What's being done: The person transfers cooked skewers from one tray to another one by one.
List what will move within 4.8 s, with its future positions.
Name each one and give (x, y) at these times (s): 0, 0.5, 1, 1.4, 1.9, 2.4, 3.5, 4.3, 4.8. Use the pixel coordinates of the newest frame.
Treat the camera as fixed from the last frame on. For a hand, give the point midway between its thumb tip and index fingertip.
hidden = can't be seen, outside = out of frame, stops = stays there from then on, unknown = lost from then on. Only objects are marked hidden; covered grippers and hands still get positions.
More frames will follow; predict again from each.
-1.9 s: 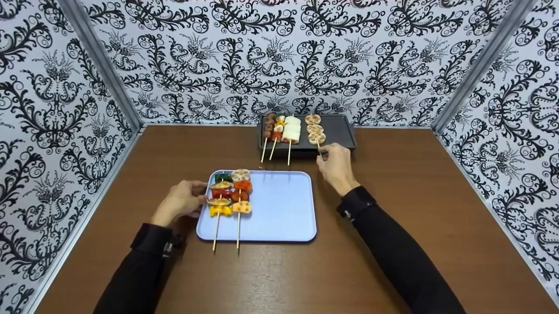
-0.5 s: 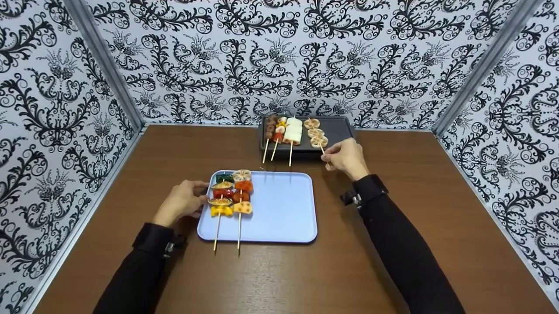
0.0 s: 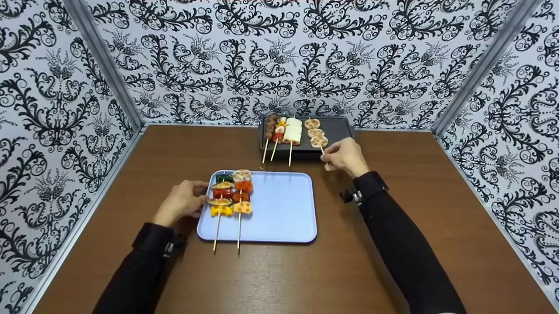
lotus root slice skewer: (316, 136) (317, 136) (319, 135) (319, 135) (320, 135) (320, 137) (312, 145) (301, 156) (292, 163)
right hand: (325, 160) (325, 162) (324, 161) (323, 160) (323, 162) (321, 165) (314, 177) (304, 191) (295, 201)

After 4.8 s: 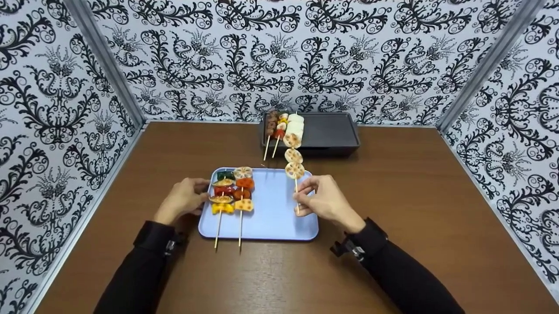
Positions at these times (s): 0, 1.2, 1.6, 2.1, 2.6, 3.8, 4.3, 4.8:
lotus root slice skewer: (293, 160) (276, 184) (274, 190) (267, 191) (259, 193) stops
right hand: (296, 199) (282, 223) (280, 229) (272, 228) (261, 228) (257, 228) (260, 217) (266, 209)

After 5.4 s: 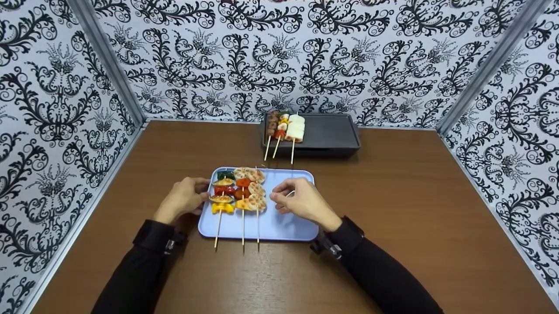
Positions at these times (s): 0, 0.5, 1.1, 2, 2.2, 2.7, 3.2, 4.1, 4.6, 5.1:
right hand: (273, 199) (279, 188) (287, 176) (299, 156) (297, 153) (291, 148) (293, 151) (298, 153) stops

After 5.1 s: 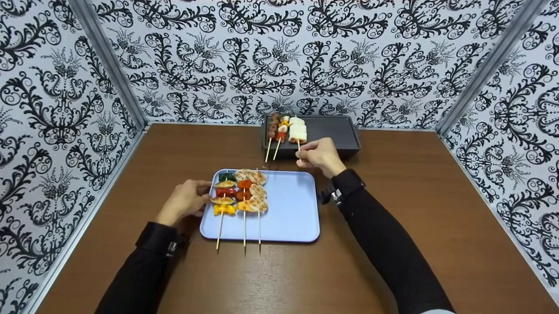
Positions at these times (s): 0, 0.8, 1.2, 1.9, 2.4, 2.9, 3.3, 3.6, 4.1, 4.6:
white chunk skewer: (298, 133) (299, 133) (301, 135) (302, 140) (297, 151) (292, 168) (290, 173) (285, 180) (276, 191) (271, 194)
right hand: (299, 156) (300, 155) (301, 157) (302, 170) (300, 187) (297, 204) (294, 211) (291, 219) (282, 228) (275, 231)

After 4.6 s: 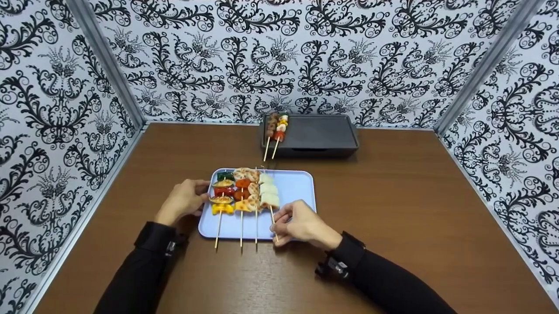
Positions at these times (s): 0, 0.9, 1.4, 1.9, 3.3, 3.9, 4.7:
left hand: (212, 192) (212, 191) (212, 191) (212, 191) (212, 192) (211, 192) (214, 167)
right hand: (274, 229) (273, 228) (287, 211) (308, 192) (313, 199) stops

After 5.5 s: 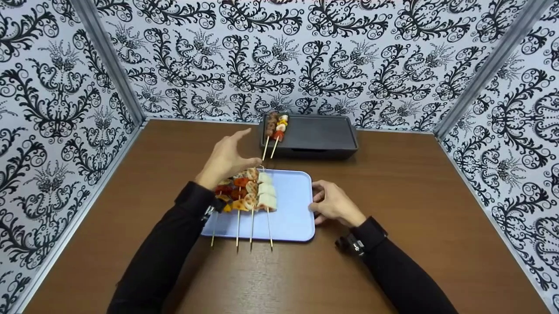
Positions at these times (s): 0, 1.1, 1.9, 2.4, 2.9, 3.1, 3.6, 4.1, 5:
brown meat skewer: (271, 126) (271, 125) (271, 126) (270, 126) (270, 126) (267, 126) (267, 123) (268, 126) (287, 147)
left hand: (256, 147) (269, 147) (268, 152) (268, 154) (267, 153) (266, 152) (265, 153) (267, 158) (280, 186)

